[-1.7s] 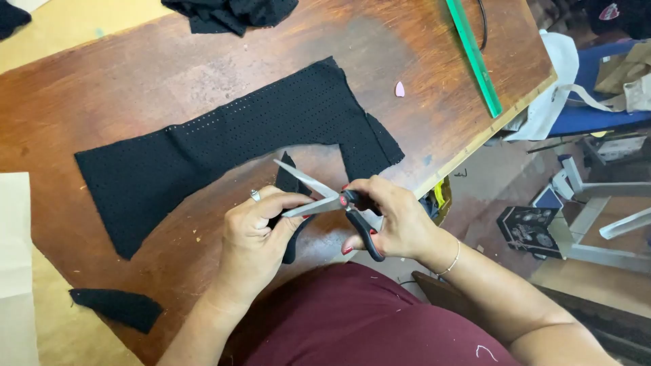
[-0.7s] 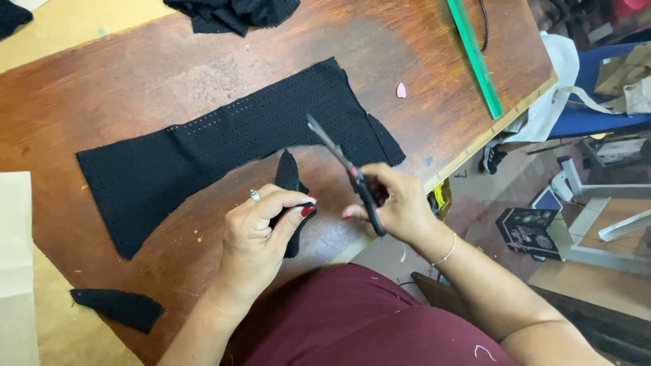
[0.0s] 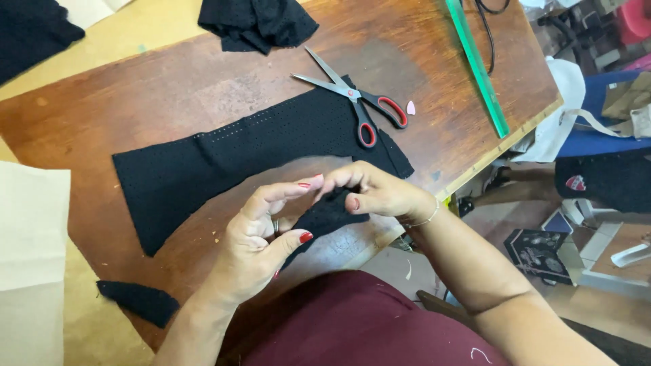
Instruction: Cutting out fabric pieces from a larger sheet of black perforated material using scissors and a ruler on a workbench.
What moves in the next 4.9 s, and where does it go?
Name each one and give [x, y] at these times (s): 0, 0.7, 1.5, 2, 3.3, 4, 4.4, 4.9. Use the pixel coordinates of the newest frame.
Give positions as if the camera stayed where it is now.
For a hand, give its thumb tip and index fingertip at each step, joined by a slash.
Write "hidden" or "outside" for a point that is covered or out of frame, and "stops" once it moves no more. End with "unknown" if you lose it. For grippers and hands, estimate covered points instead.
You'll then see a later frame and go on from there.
pink tailor's chalk: [411, 108] [411, 108] [412, 110] [414, 110] hidden hidden hidden [374, 189]
short black perforated fabric piece: [325, 216] [324, 201] [279, 224] [279, 224] [261, 238] [270, 240] [271, 243] [275, 245]
left hand: [308, 232]/[310, 191] [270, 182]/[286, 184] [249, 274]/[258, 268] [240, 279]/[248, 279] [263, 283]/[234, 263] [249, 296]/[247, 292] [239, 299]/[239, 297] [264, 293]/[268, 295]
right hand: [351, 205]/[316, 203] [354, 196]/[345, 173] [417, 111]/[413, 93] [417, 108]/[421, 105] [343, 204]/[341, 181] [348, 190]/[343, 182] [364, 198]/[359, 188] [351, 199]/[350, 176]

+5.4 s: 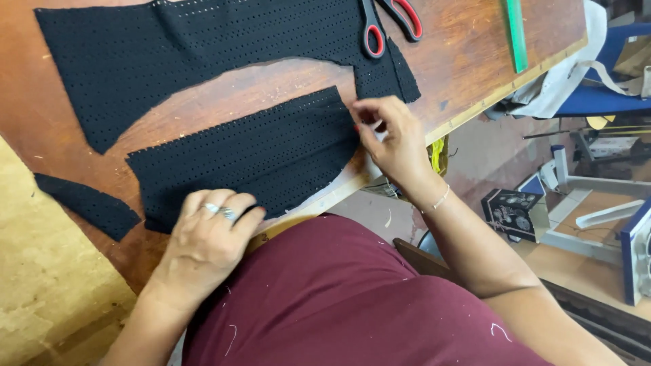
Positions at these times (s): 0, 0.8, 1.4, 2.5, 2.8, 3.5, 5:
pink tailor's chalk: [380, 127] hidden hidden [444, 24] stops
short black perforated fabric piece: [249, 161] [250, 137] [259, 132] [275, 121] [225, 135] [398, 134] [414, 188]
large black fabric panel: hidden hidden hidden outside outside outside [225, 71]
left hand: [265, 221]/[259, 214] [276, 181]/[279, 153] [284, 193]/[297, 157] [217, 129]/[232, 135] [47, 117]/[49, 95] outside [262, 170]/[263, 156]
right hand: [360, 124]/[352, 104] [341, 116]/[319, 95] [294, 186]/[292, 174] [276, 154]/[259, 113] [281, 111]/[271, 104] [434, 124]/[400, 114] [409, 146]/[396, 152]

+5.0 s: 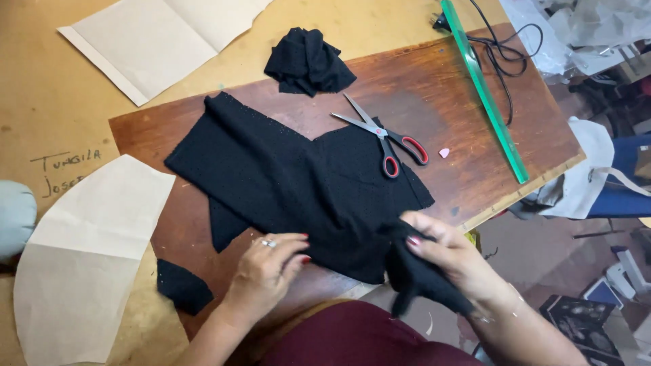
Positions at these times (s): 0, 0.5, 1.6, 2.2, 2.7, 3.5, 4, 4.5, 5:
scissors with red and black handles: [381, 133] [381, 133] [381, 133] [381, 133] [381, 133] [389, 117] [376, 78] [395, 99] [395, 99]
long curved black fabric piece: [351, 163] [351, 163] [351, 163] [351, 163] [351, 163] [300, 169] [288, 174] [292, 180] [285, 169]
short black perforated fabric piece: [419, 272] [222, 174] [222, 174] hidden hidden hidden hidden hidden hidden
large black fabric panel: [285, 188] [285, 188] [293, 190] [250, 158] [239, 155] [109, 93] stops
left hand: [304, 256]/[306, 245] [211, 237]/[217, 229] [296, 212]/[291, 217] [266, 260]/[255, 237] [257, 204]/[251, 187] [242, 209]/[238, 194] [198, 228]/[191, 219] [196, 230]/[189, 218] [232, 202]/[240, 198]
right hand: [408, 240]/[401, 244] [344, 193]/[342, 184] [373, 240]/[382, 232] [318, 219]/[325, 183] [362, 196]/[356, 184] [392, 126]/[388, 107] [375, 97]/[375, 88] [358, 142]/[368, 134] [292, 179]/[286, 134]

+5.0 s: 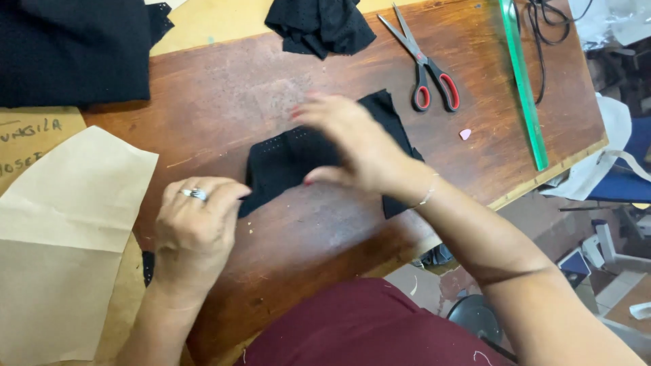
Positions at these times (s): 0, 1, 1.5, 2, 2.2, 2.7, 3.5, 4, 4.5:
long curved black fabric piece: [295, 158] [316, 227] [317, 227] [295, 215] [297, 221] [305, 238] stops
left hand: [235, 197]/[244, 195] [209, 267]/[195, 239] [208, 275]/[204, 273] [259, 272]/[254, 261] [235, 270]/[240, 271] [258, 297]/[259, 293] [216, 243]/[223, 236] [236, 288]/[239, 285] [247, 245]/[244, 239]
right hand: [305, 174]/[301, 120] [428, 184]/[435, 172] [420, 183]/[413, 165] [421, 185]/[416, 167] [434, 180]/[424, 157] [415, 222]/[416, 215] [413, 211]/[411, 206] [417, 217]/[416, 214] [422, 189]/[430, 177]

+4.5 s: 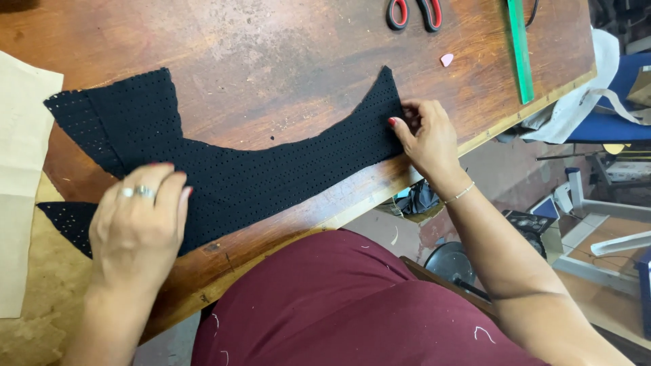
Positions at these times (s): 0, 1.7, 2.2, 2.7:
long curved black fabric piece: [264, 181] [244, 172] [220, 170] [235, 169]
left hand: [183, 185]/[179, 177] [63, 217]/[69, 213] unknown
right hand: [393, 121]/[402, 108] [435, 53]/[418, 52] [443, 87]/[437, 91] [469, 86]/[466, 85]

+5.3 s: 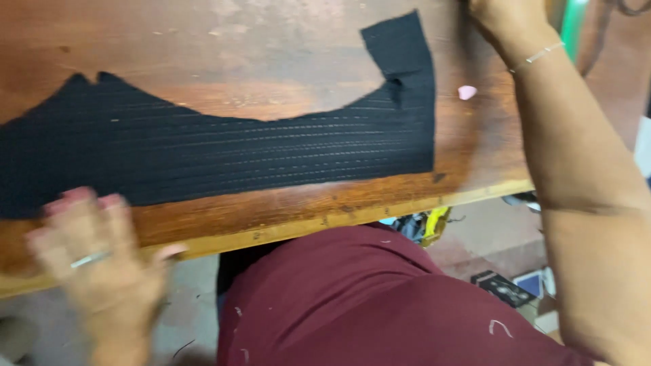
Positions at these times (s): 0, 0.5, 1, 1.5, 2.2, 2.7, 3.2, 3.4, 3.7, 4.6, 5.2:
long curved black fabric piece: [132, 147] [132, 147] [132, 147] [121, 159] [149, 157] [141, 155] [140, 150] [139, 150] [141, 150] [116, 142] [217, 137]
left hand: [187, 245]/[122, 197] [262, 260]/[235, 204] [130, 257]/[74, 226] outside [143, 172]/[133, 129] [24, 185]/[17, 125] [44, 182]/[37, 128] [48, 183]/[40, 129] [47, 191]/[37, 136] [101, 223]/[70, 193] [200, 230]/[199, 168]

